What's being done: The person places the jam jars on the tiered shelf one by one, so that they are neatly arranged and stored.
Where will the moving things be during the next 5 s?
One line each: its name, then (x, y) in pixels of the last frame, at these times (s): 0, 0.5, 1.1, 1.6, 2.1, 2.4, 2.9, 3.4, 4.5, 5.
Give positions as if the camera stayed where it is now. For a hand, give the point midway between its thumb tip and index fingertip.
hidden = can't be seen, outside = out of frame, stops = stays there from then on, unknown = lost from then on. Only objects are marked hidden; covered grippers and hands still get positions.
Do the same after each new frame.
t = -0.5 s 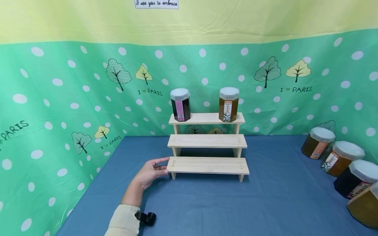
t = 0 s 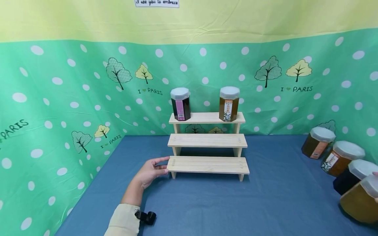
golden yellow jam jar with white lid: hidden hidden (321, 174) (307, 168) (295, 163) (287, 160) (276, 156) (262, 153) (230, 142) (215, 140)

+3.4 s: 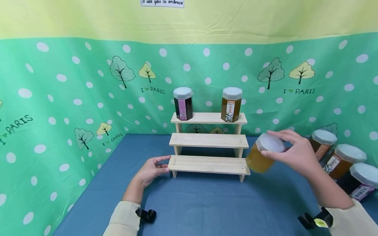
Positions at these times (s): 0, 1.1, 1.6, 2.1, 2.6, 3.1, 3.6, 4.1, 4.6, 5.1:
golden yellow jam jar with white lid: (264, 153) (232, 143) (217, 140) (202, 136) (196, 133) (193, 131) (187, 129) (183, 128) stops
right hand: (264, 143) (228, 131) (211, 128) (195, 124) (188, 121) (186, 119) (187, 119) (184, 118) (184, 118) (191, 123)

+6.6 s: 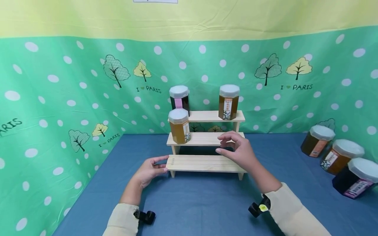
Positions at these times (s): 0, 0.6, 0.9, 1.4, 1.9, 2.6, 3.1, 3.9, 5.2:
right hand: (216, 145) (232, 150) (241, 150) (255, 151) (269, 152) (293, 151) (316, 148) (350, 151) unknown

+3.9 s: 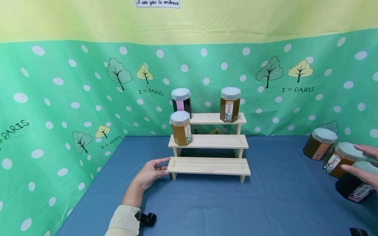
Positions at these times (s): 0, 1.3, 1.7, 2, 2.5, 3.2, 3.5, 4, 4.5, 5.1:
dark purple jam jar with pink label: (357, 183) hidden hidden hidden (334, 176) (314, 172) (305, 170) (295, 167) (287, 163) (273, 154)

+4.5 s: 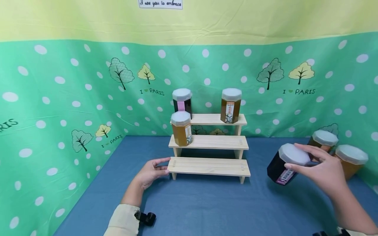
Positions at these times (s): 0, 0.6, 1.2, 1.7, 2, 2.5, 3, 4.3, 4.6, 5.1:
dark purple jam jar with pink label: (287, 165) (273, 155) (261, 145) (251, 138) (245, 135) (239, 133) (234, 131) stops
right hand: (293, 153) (278, 143) (262, 134) (251, 126) (244, 124) (237, 123) (233, 121) (242, 123) (247, 127) (260, 134)

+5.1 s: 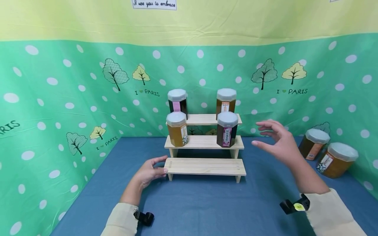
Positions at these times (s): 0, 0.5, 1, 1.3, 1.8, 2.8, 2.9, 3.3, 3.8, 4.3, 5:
right hand: (254, 133) (267, 138) (281, 142) (289, 142) (301, 144) (336, 150) (339, 151) (348, 155) (349, 156) (347, 155) (344, 156)

